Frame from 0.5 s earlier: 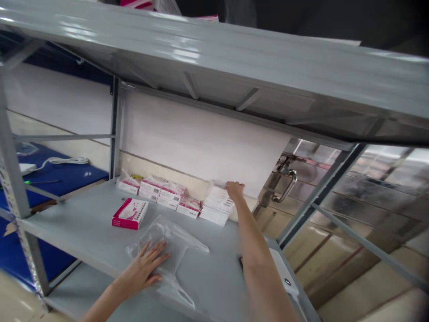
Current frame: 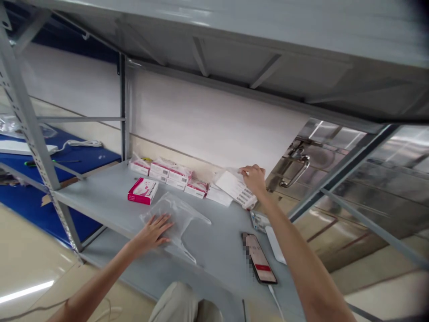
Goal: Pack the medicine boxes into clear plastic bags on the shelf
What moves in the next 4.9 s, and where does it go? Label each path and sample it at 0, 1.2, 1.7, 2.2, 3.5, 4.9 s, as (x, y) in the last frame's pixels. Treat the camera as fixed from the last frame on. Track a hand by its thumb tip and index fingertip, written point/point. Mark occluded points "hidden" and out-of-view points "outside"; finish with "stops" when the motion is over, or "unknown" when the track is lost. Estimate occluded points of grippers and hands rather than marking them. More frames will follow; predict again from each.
bundle of white and blue medicine boxes: (236, 189) (208, 241) (211, 243) (213, 239) (213, 239) (220, 236)
clear plastic bag: (237, 185) (211, 237) (215, 240) (218, 239) (215, 251) (207, 242)
left hand: (166, 238)/(174, 224) (215, 226)/(215, 225) (212, 227)/(212, 216) (188, 205)/(189, 199) (198, 221)/(198, 217) (206, 224)/(206, 219)
right hand: (243, 172)/(237, 173) (220, 227)/(216, 226) (224, 225)/(221, 226) unknown

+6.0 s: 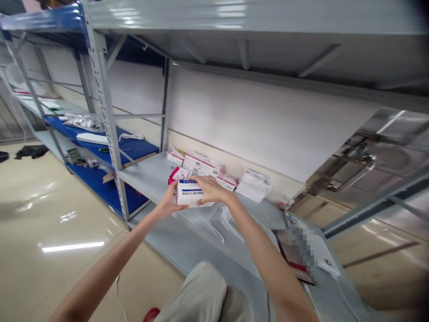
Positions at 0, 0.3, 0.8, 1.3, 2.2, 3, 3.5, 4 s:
bundle of white and blue medicine boxes: (190, 192) (148, 176) (155, 164) (160, 167) (172, 173) stops
clear plastic bag: (236, 227) (236, 227) (236, 227) (236, 227) (273, 239) (278, 236) (275, 242) (279, 246)
left hand: (187, 206)/(180, 180) (153, 187)/(140, 173) unknown
right hand: (199, 205)/(187, 180) (161, 176)/(147, 169) (158, 179)/(152, 167) (218, 201)/(228, 195) (266, 211)/(259, 209) (306, 215)/(308, 213) (291, 224)/(300, 220) (291, 229)/(301, 224)

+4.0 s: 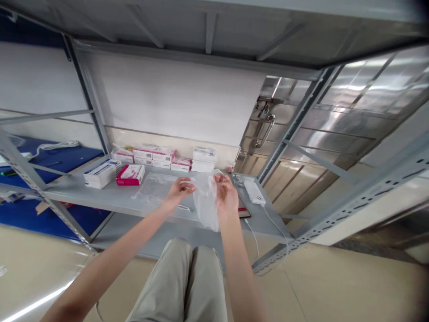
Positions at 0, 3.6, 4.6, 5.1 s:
clear plastic bag: (206, 199) (177, 182) (185, 189) (189, 205)
left hand: (196, 188)/(190, 181) (162, 177)/(164, 184) (163, 185)/(163, 186) (179, 195)/(181, 198)
right hand: (219, 184)/(225, 178) (186, 192)/(192, 176) (214, 199)/(209, 200) (223, 229)/(219, 210)

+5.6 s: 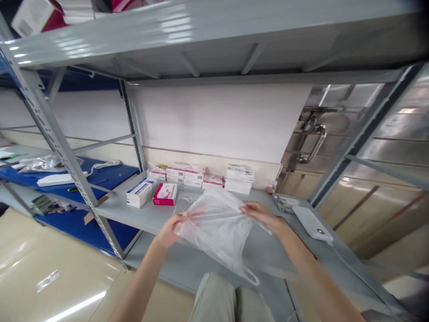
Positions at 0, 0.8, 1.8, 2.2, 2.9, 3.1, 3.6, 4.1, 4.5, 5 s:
clear plastic bag: (218, 228) (195, 206) (192, 210) stops
bundle of white and blue medicine boxes: (240, 174) (240, 174) (237, 173) (236, 172) (247, 195) (246, 219) (244, 217) (246, 218) (245, 219) (245, 222)
clear plastic bag: (240, 171) (240, 171) (237, 169) (237, 168) (246, 190) (247, 213) (244, 212) (247, 215) (246, 215) (247, 219)
right hand: (239, 210)/(238, 214) (205, 195)/(206, 196) (242, 163)/(238, 160) (239, 166)/(235, 167) (255, 184)/(245, 182) (254, 201)/(245, 199) (252, 204)/(247, 204) (266, 205)/(258, 204) (265, 205)/(259, 204) (263, 207)/(257, 207)

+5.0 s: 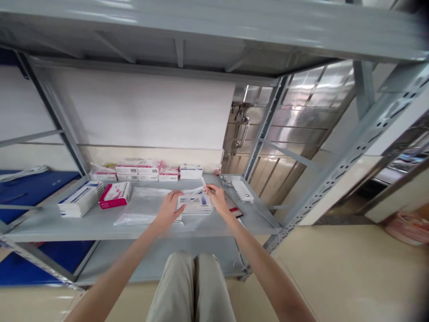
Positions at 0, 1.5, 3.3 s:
clear plastic bag: (194, 199) (194, 205) (196, 209)
left hand: (184, 204)/(185, 195) (172, 205)/(176, 206) (178, 198)/(179, 195)
right hand: (205, 186)/(202, 187) (215, 205)/(211, 198) (194, 207)/(191, 190)

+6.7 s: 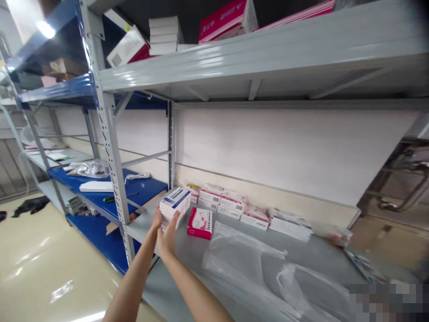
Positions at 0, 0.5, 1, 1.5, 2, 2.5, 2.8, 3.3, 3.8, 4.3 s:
clear plastic bag: (314, 293) (314, 293) (314, 293) (338, 306) (359, 310) (343, 306) (346, 308) (352, 296) outside outside
right hand: (161, 226)/(177, 210) (163, 228)/(176, 207) (228, 252)/(228, 232) (306, 317)/(302, 285) outside/(341, 297) outside/(316, 296) outside/(321, 304) (402, 305)/(376, 286) outside outside

